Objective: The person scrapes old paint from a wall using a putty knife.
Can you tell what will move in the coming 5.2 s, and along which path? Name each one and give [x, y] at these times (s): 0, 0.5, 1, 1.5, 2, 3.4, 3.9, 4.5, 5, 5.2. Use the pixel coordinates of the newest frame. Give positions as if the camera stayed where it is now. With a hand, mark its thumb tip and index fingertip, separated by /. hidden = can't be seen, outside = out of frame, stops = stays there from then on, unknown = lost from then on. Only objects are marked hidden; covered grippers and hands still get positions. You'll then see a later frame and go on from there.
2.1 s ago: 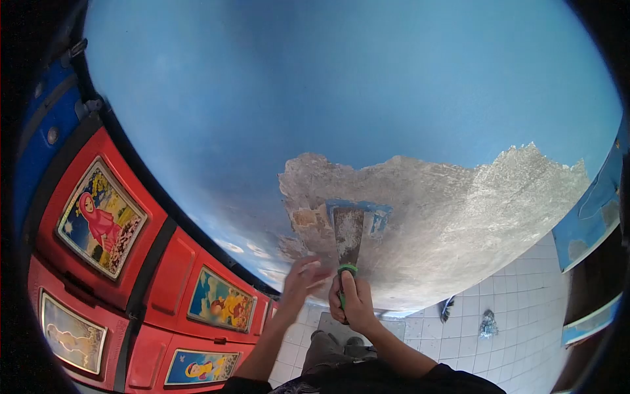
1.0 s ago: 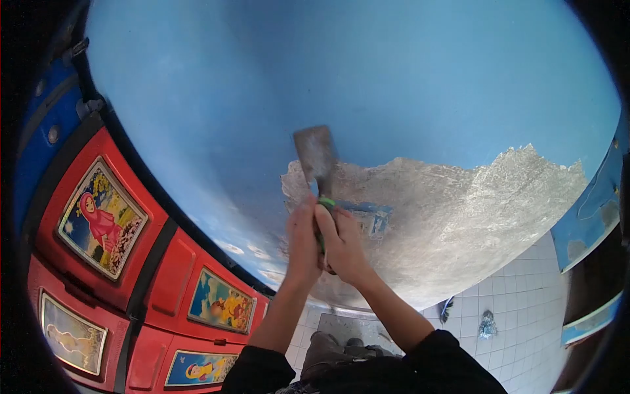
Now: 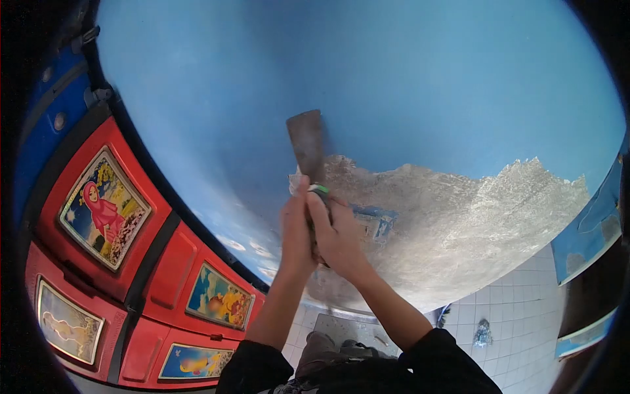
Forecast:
green-handled putty knife: [316, 178] [329, 211] [301, 158] [364, 214] [376, 210] [383, 229] [379, 226] [371, 229] [360, 250] [369, 206]
left hand: [300, 184]/[323, 201] [314, 214]/[331, 230] [281, 162]/[302, 184] [351, 217]/[360, 235] [364, 210]/[376, 228] [371, 222]/[383, 240] [366, 223]/[379, 238] [353, 229]/[369, 243] [346, 246]/[360, 260] [354, 204]/[365, 225]
right hand: [315, 202]/[311, 209] [327, 231]/[325, 235] [299, 179]/[295, 192] [357, 236]/[341, 245] [374, 227]/[359, 231] [379, 244]/[362, 256] [376, 239]/[364, 251] [367, 247]/[356, 251] [357, 262]/[348, 267] [363, 221]/[350, 233]

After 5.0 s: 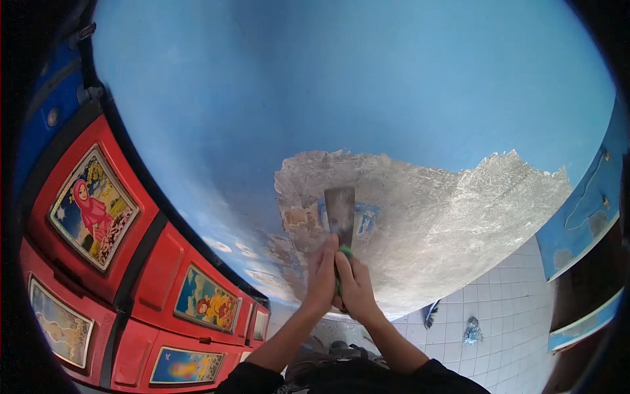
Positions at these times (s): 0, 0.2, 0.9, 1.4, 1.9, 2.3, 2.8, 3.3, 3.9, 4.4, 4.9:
green-handled putty knife: [344, 243] [351, 199] [324, 199] [296, 174] [301, 189] [281, 160] [381, 333] [401, 376] outside [401, 374] [426, 272]
left hand: [330, 239]/[343, 253] [336, 196]/[347, 217] [308, 199]/[326, 215] [280, 177]/[298, 194] [288, 190]/[310, 206] [264, 167]/[285, 162] [277, 328]/[278, 332] [340, 329]/[341, 325] [403, 368]/[402, 373] [413, 299]/[414, 298] [422, 281]/[433, 283]
right hand: [340, 254]/[332, 260] [345, 213]/[333, 226] [322, 217]/[315, 227] [293, 194]/[291, 203] [302, 211]/[299, 214] [281, 179]/[283, 184] [380, 340]/[384, 339] [398, 383]/[398, 382] outside [394, 375]/[396, 378] [414, 297]/[412, 288]

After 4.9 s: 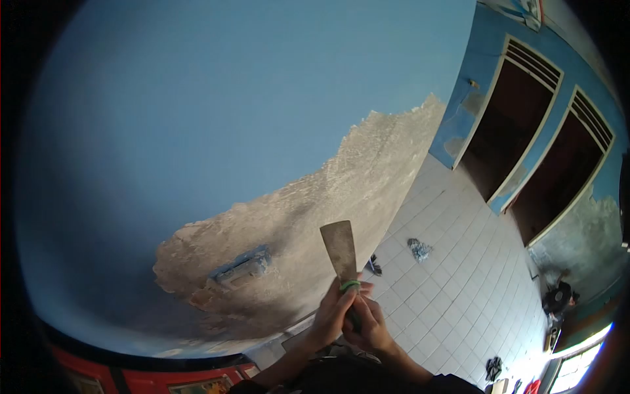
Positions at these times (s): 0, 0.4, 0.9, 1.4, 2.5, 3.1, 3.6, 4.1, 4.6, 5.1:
green-handled putty knife: [348, 277] [344, 258] [348, 250] [338, 240] [363, 191] [358, 231] [357, 198] [387, 165] [371, 210] [387, 173]
left hand: [350, 288]/[360, 279] [348, 271]/[356, 270] [353, 264]/[352, 266] [342, 251]/[343, 259] [366, 203]/[360, 215] [365, 235]/[357, 245] [369, 204]/[358, 215] [391, 167]/[372, 182] [380, 218]/[375, 224] [398, 180]/[389, 193]
right hand: [354, 307]/[346, 297] [353, 271]/[337, 269] [366, 255]/[343, 244] [355, 253]/[332, 248] [372, 217]/[352, 231] [372, 256]/[355, 265] [368, 202]/[347, 201] [391, 185]/[377, 206] [389, 215]/[370, 224] [400, 199]/[388, 227]

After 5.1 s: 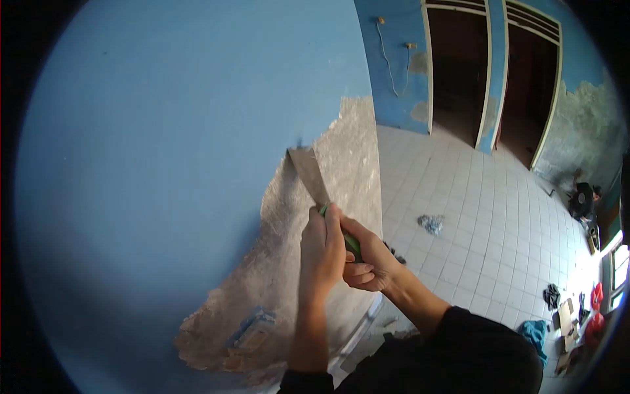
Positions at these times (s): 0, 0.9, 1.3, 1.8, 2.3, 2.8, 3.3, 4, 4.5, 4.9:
green-handled putty knife: [323, 201] [336, 147] [341, 156] [349, 175] [360, 179] [362, 161] [373, 180] [361, 112] [374, 146] [362, 133]
left hand: [332, 207]/[336, 218] [346, 152]/[345, 169] [351, 161]/[351, 176] [360, 173]/[362, 187] [371, 177]/[374, 187] [374, 159]/[374, 171] [383, 179]/[386, 188] [366, 115]/[372, 128] [384, 145]/[394, 156] [374, 136]/[376, 148]
right hand: [350, 218]/[346, 252] [359, 178]/[345, 198] [361, 173]/[354, 202] [371, 187]/[373, 217] [380, 189]/[378, 214] [384, 174]/[372, 191] [393, 188]/[373, 198] [381, 124]/[377, 146] [397, 160]/[386, 181] [378, 153]/[369, 170]

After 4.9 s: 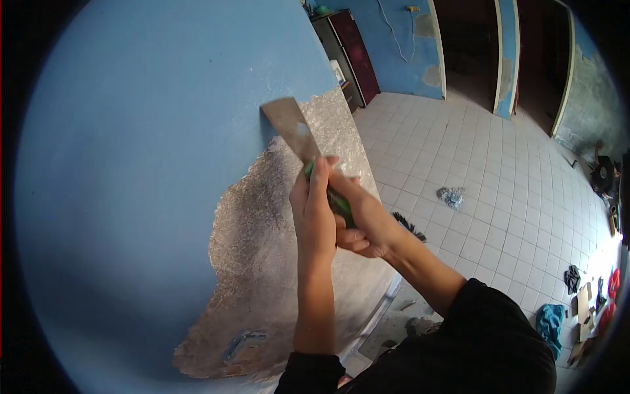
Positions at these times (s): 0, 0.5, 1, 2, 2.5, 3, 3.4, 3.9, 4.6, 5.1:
green-handled putty knife: [309, 159] [318, 140] [335, 173] [442, 316] [455, 335] [455, 350] [459, 329] [335, 290] [301, 142] [307, 126]
left hand: [320, 167]/[337, 170] [324, 139]/[343, 161] [345, 178]/[356, 189] [385, 332]/[384, 337] [380, 331]/[382, 330] [359, 343]/[363, 341] [359, 349]/[365, 345] [328, 381]/[334, 373] [307, 386]/[312, 379] [304, 381]/[309, 372]
right hand: [334, 182]/[323, 207] [347, 160]/[323, 171] [362, 191]/[353, 220] [474, 371]/[476, 371] [450, 342]/[454, 347] [450, 354]/[458, 353] [453, 337]/[459, 335] [348, 315]/[354, 291] [312, 179]/[321, 153] [327, 160]/[332, 134]

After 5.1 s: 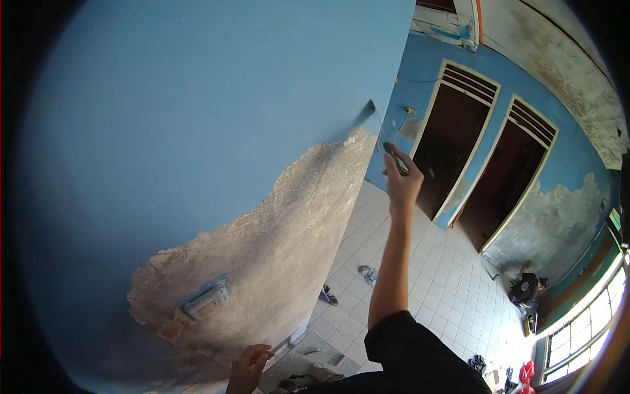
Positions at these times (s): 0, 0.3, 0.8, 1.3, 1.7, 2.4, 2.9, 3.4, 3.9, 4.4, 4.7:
green-handled putty knife: [385, 141] [377, 177] [383, 147] [394, 149] [416, 167] [428, 199] [375, 141] [380, 169] [384, 135] [374, 175] [351, 169]
left hand: [265, 356]/[267, 349] [261, 359]/[264, 352] [270, 356]/[273, 348] [279, 358]/[279, 351] [278, 358]/[281, 352] [295, 359]/[298, 357] [276, 360]/[278, 354] [262, 352]/[264, 344] [270, 355]/[273, 350] [266, 353]/[268, 349] [276, 355]/[277, 353]
right hand: [388, 161]/[391, 152] [385, 194]/[389, 186] [385, 159]/[387, 155] [399, 159]/[400, 157] [417, 178]/[417, 177] [435, 213]/[434, 208] [376, 155]/[380, 150] [387, 188]/[392, 179] [390, 151]/[395, 144] [385, 196]/[390, 187] [356, 189]/[365, 182]

